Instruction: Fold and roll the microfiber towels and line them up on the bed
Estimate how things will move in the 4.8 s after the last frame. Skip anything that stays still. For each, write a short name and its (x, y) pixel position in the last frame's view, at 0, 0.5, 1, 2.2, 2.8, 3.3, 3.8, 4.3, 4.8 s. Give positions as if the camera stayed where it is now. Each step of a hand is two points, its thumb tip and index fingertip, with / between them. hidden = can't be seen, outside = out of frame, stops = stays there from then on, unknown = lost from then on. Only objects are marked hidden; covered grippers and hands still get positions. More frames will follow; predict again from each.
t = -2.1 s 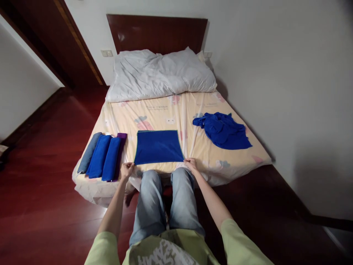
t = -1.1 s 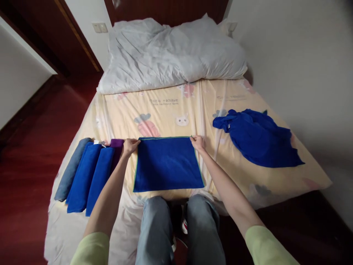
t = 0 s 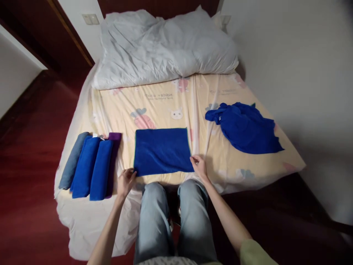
left hand: (135, 171)/(134, 169) (128, 175)/(127, 172) (139, 171)/(140, 161) (135, 178)/(137, 170) (131, 178)/(135, 168) (131, 171)/(132, 172) (132, 171)/(131, 171) (132, 173)/(132, 170) (143, 180)/(144, 170)
right hand: (190, 156)/(190, 157) (194, 170)/(194, 169) (188, 165)/(187, 155) (193, 174)/(188, 169) (194, 170)/(190, 166) (195, 165)/(194, 167) (195, 165)/(194, 165) (198, 166)/(197, 164) (191, 171)/(188, 164)

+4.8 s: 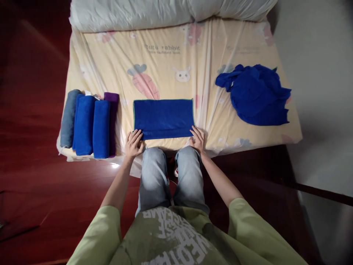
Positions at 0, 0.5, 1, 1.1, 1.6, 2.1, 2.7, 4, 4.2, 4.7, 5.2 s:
blue towel with green edging: (164, 119) (164, 119) (163, 120) (164, 119) (163, 119) (163, 126) (162, 125) (161, 123) (161, 122) (161, 129) (161, 127)
left hand: (144, 143)/(144, 134) (139, 137)/(137, 127) (135, 130)/(134, 129) (134, 129)/(133, 127) (142, 140)/(145, 134) (134, 146)/(142, 140) (133, 139)/(134, 136) (138, 143)/(140, 135) (138, 139)/(142, 129) (134, 146)/(139, 137) unknown
right hand: (191, 137)/(189, 130) (192, 135)/(193, 126) (193, 127)/(193, 125) (194, 125)/(194, 125) (188, 136)/(186, 131) (193, 140)/(185, 136) (194, 134)/(191, 131) (189, 137)/(187, 129) (190, 135)/(184, 127) (194, 139)/(187, 132) (194, 131)/(194, 132)

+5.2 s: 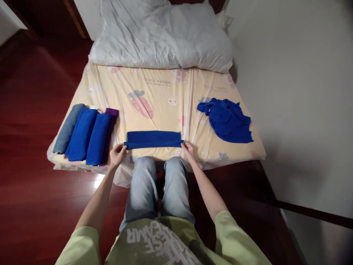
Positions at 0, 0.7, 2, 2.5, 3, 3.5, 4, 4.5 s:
blue towel with green edging: (154, 140) (154, 140) (153, 143) (154, 139) (154, 138) (156, 138) (144, 148) (96, 137)
right hand: (181, 143)/(181, 145) (179, 143)/(181, 143) (179, 147)/(177, 142) (177, 138)/(179, 140) (177, 137)/(180, 135) (177, 142)/(172, 139) (165, 132)/(160, 131) (103, 111)/(93, 108)

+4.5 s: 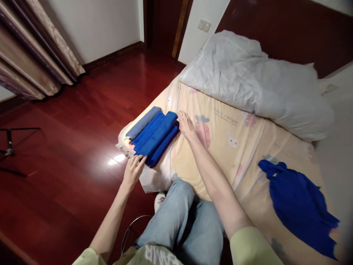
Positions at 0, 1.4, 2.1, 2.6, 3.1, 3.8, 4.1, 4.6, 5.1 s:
blue towel with white tag: (299, 206) (299, 206) (305, 199) (275, 198) (216, 195) (216, 194) (215, 207) (208, 244) outside
left hand: (143, 164)/(148, 159) (193, 211)/(199, 203) unknown
right hand: (181, 122)/(175, 115) (231, 221)/(233, 212) (302, 198)/(307, 192) (249, 198)/(245, 189) (195, 255)/(192, 243) (199, 245)/(210, 229) outside/(204, 254) outside outside

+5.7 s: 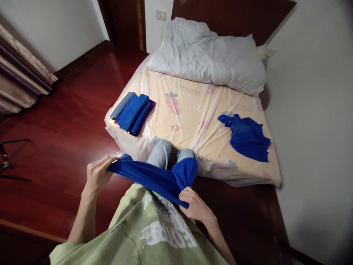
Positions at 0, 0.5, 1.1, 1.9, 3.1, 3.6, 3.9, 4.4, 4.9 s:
blue towel with white tag: (157, 178) (151, 177) (153, 179) (174, 154) (195, 140) (188, 141) (198, 111) (194, 121) (192, 127)
left hand: (111, 161)/(119, 161) (103, 160)/(111, 156) (92, 162)/(97, 161) unknown
right hand: (180, 202)/(185, 210) (197, 203)/(200, 205) (207, 194)/(203, 194) (261, 182)/(259, 181) (295, 172)/(289, 170) (265, 142)/(264, 143) unknown

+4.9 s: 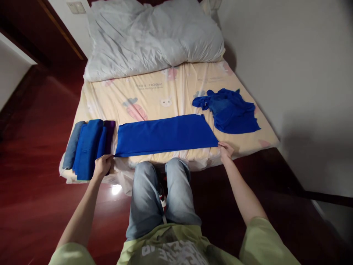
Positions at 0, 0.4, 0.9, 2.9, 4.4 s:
blue towel with white tag: (165, 135) (165, 138) (168, 136) (157, 136) (164, 140)
left hand: (111, 157)/(114, 156) (116, 164)/(120, 164) (131, 136)/(127, 130) (138, 152)/(134, 143) (150, 193)/(144, 180)
right hand: (218, 142)/(219, 144) (215, 146)/(215, 145) (188, 148)/(190, 139) (204, 111)/(206, 113) (176, 180)/(180, 167)

